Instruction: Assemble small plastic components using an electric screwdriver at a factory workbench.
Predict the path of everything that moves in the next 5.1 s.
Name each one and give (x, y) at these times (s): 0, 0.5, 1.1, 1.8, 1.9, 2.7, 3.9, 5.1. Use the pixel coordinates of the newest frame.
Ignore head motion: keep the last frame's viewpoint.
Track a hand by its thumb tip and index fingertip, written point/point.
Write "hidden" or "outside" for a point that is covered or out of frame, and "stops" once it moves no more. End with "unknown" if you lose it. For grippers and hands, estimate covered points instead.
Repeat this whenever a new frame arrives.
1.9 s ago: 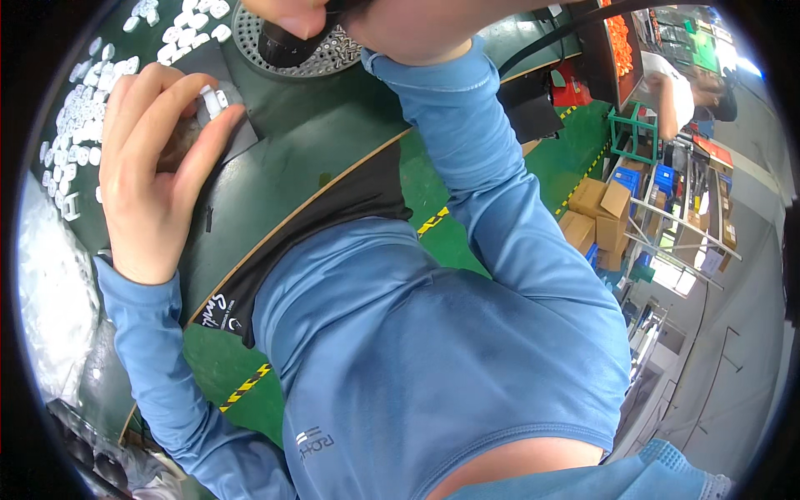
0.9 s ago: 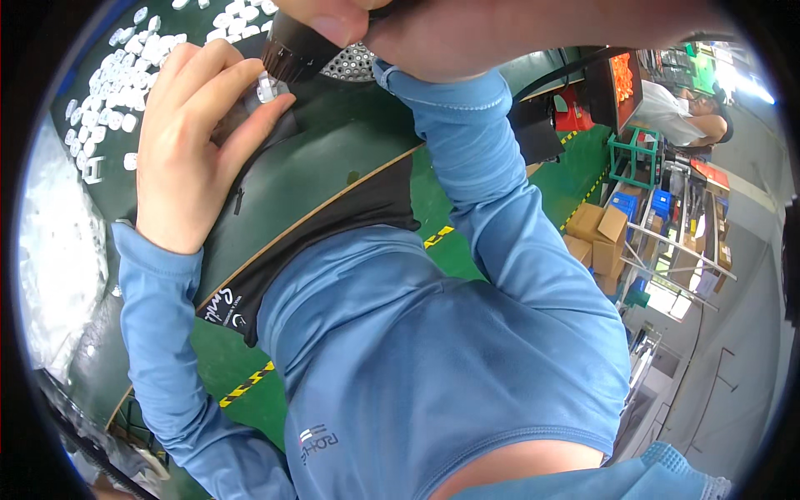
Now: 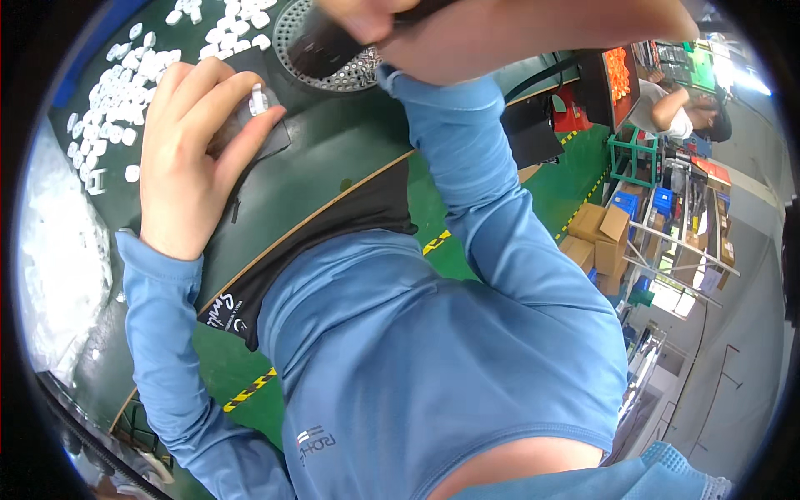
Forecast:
black electric screwdriver: (340, 40) (367, 39) (391, 31) (252, 75) (253, 75) outside outside hidden
small white plastic cap: hidden hidden hidden hidden hidden hidden (134, 169) (252, 106)
left hand: (262, 117)/(251, 81) (256, 123)/(245, 79) (262, 115)/(253, 78) (274, 108)/(251, 74) (274, 107)/(252, 74) (307, 120)/(279, 93) (121, 181)/(114, 148) (122, 265)/(116, 253)

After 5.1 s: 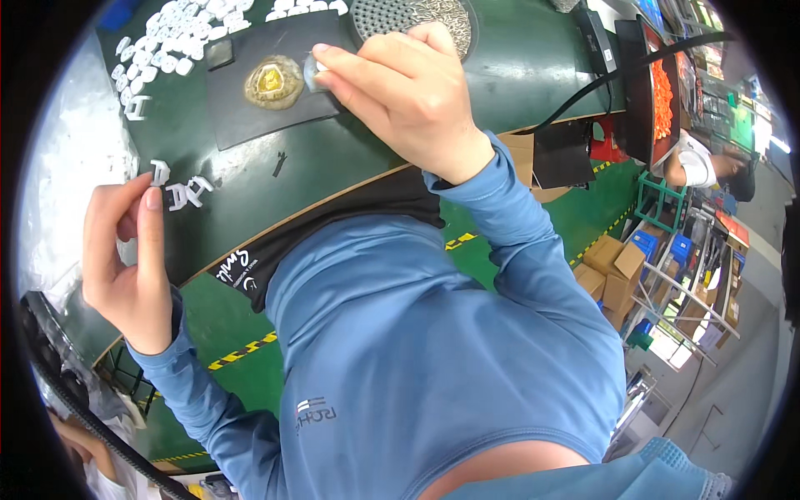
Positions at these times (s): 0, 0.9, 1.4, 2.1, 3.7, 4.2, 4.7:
black electric screwdriver: hidden hidden hidden hidden hidden (450, 17) (430, 36)
small white plastic cap: (320, 66) (338, 63) (347, 62) (404, 13) (325, 67) (318, 64) (317, 66)
white plastic U-shaped bracket: (160, 172) (297, 62) (341, 38) (397, 16) (318, 60) (308, 57) (306, 58)
left hand: (149, 193)/(146, 179) (251, 81)/(247, 67) outside (361, 34)/(365, 36) (323, 78)/(325, 46) (318, 76)/(316, 45) (317, 81)/(318, 46)
right hand: (326, 86)/(326, 63) (367, 83)/(341, 58) (362, 78)/(347, 62) (389, 46)/(412, 32) outside unknown

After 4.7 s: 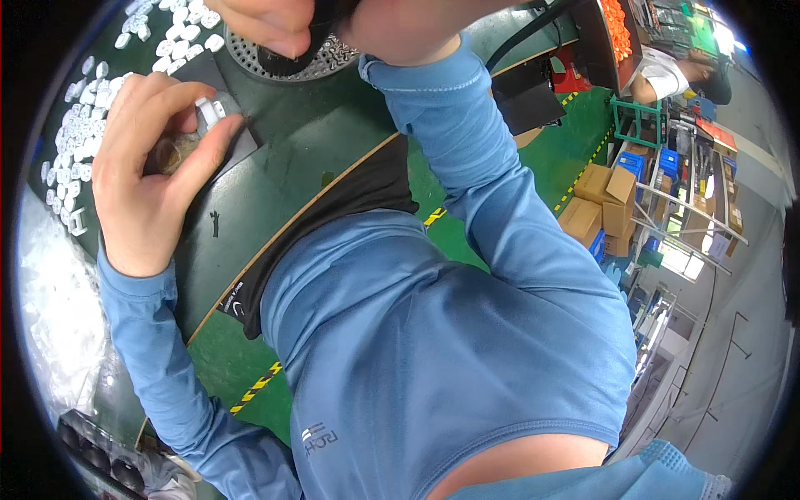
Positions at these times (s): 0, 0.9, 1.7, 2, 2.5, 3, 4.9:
black electric screwdriver: (306, 35) (234, 61) (227, 76) (309, 14) (338, 28) (337, 9) outside
white plastic U-shaped bracket: (204, 105) (216, 96) (217, 103) (219, 97) (215, 103) (221, 95) hidden
left hand: (220, 125)/(203, 95) (228, 117)/(202, 90) (239, 112)/(199, 106) (225, 122)/(209, 93) (233, 125)/(212, 100) (235, 118)/(213, 95) unknown

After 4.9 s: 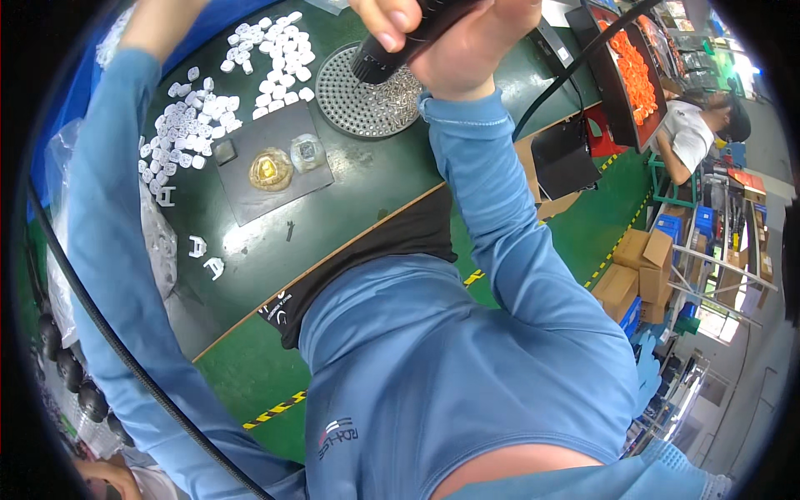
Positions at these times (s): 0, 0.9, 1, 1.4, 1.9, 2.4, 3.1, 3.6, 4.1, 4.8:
black electric screwdriver: (412, 31) (363, 25) (363, 25) hidden hidden hidden hidden hidden hidden hidden
small white plastic cap: hidden (261, 166) (257, 156) (278, 118) (280, 135) (302, 147) (305, 146) (303, 149) (308, 149) (299, 135)
white plastic U-shaped bracket: (196, 246) (196, 246) (196, 246) (196, 246) (196, 246) (196, 246) (196, 246) (196, 246) (228, 214) (279, 131)
right hand: outside (280, 170)/(269, 101) (258, 171)/(245, 127) (255, 143)/(256, 108) (278, 165)/(272, 125) (307, 152)/(312, 132) (306, 156)/(318, 140) (302, 146)/(315, 138) (302, 137)/(296, 116) (298, 151)/(304, 124)

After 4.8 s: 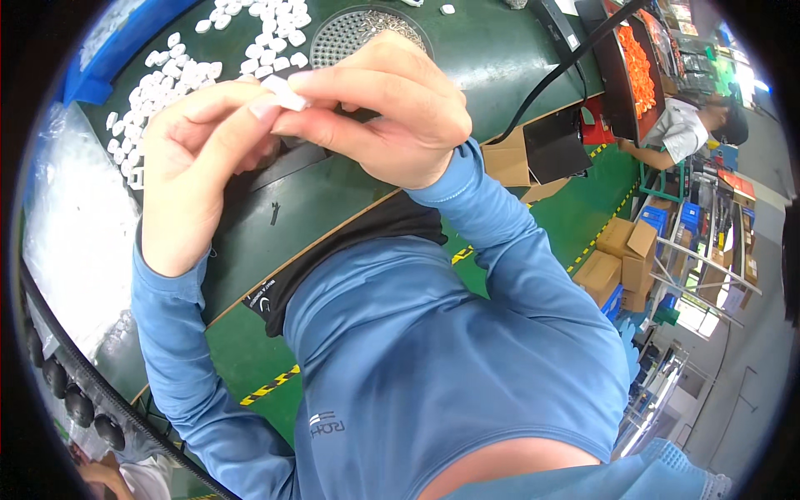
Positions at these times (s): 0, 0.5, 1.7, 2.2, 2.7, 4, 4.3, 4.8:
black electric screwdriver: hidden hidden hidden hidden hidden (366, 57) (363, 57) (343, 86)
small white plastic cap: (292, 100) (294, 145) (296, 121) stops
white plastic U-shaped bracket: (276, 86) (282, 133) (294, 105) (291, 109) (287, 113) hidden hidden (292, 110)
left hand: (258, 110)/(278, 105) (271, 134)/(277, 129) (209, 95)/(218, 75) (287, 132)/(285, 97) (287, 136)/(282, 104) (282, 109)/(287, 89) (285, 110)/(291, 88) (295, 136)/(292, 101)
right hand: (289, 119)/(300, 88) (290, 164)/(274, 123) (297, 130)/(294, 92) (374, 55)/(383, 21) unknown

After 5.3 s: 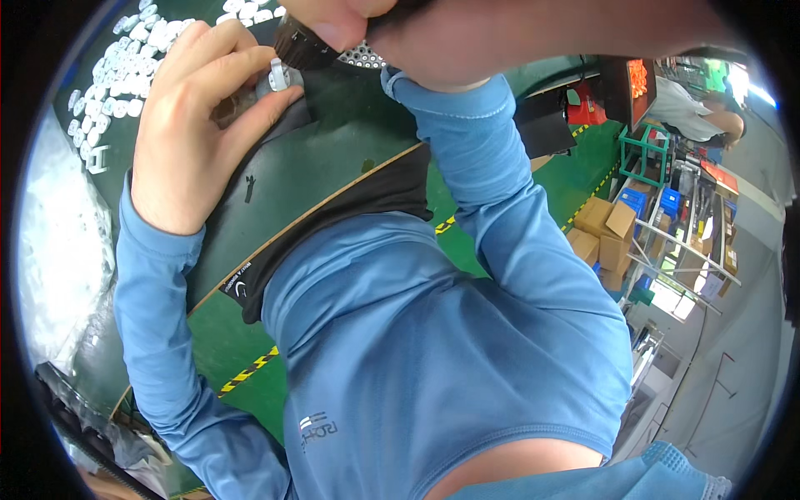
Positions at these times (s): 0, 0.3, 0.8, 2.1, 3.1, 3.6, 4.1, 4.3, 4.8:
black electric screwdriver: (319, 40) (296, 49) (308, 43) (319, 40) (281, 53) (433, 14) outside outside hidden
small white plastic cap: (280, 79) (281, 80) (281, 80) (278, 79) (288, 74) (273, 83) (266, 84) (261, 88) (274, 83)
white plastic U-shaped bracket: (276, 65) (278, 66) (278, 66) (276, 65) (286, 60) (271, 69) (263, 70) (259, 78) (274, 71)
left hand: (278, 91)/(272, 52) (266, 91)/(249, 58) (268, 97)/(260, 59) (264, 99)/(258, 55) (286, 93)/(280, 57) (263, 102)/(260, 62) (266, 102)/(257, 64) (257, 105)/(258, 67) (281, 105)/(284, 42)

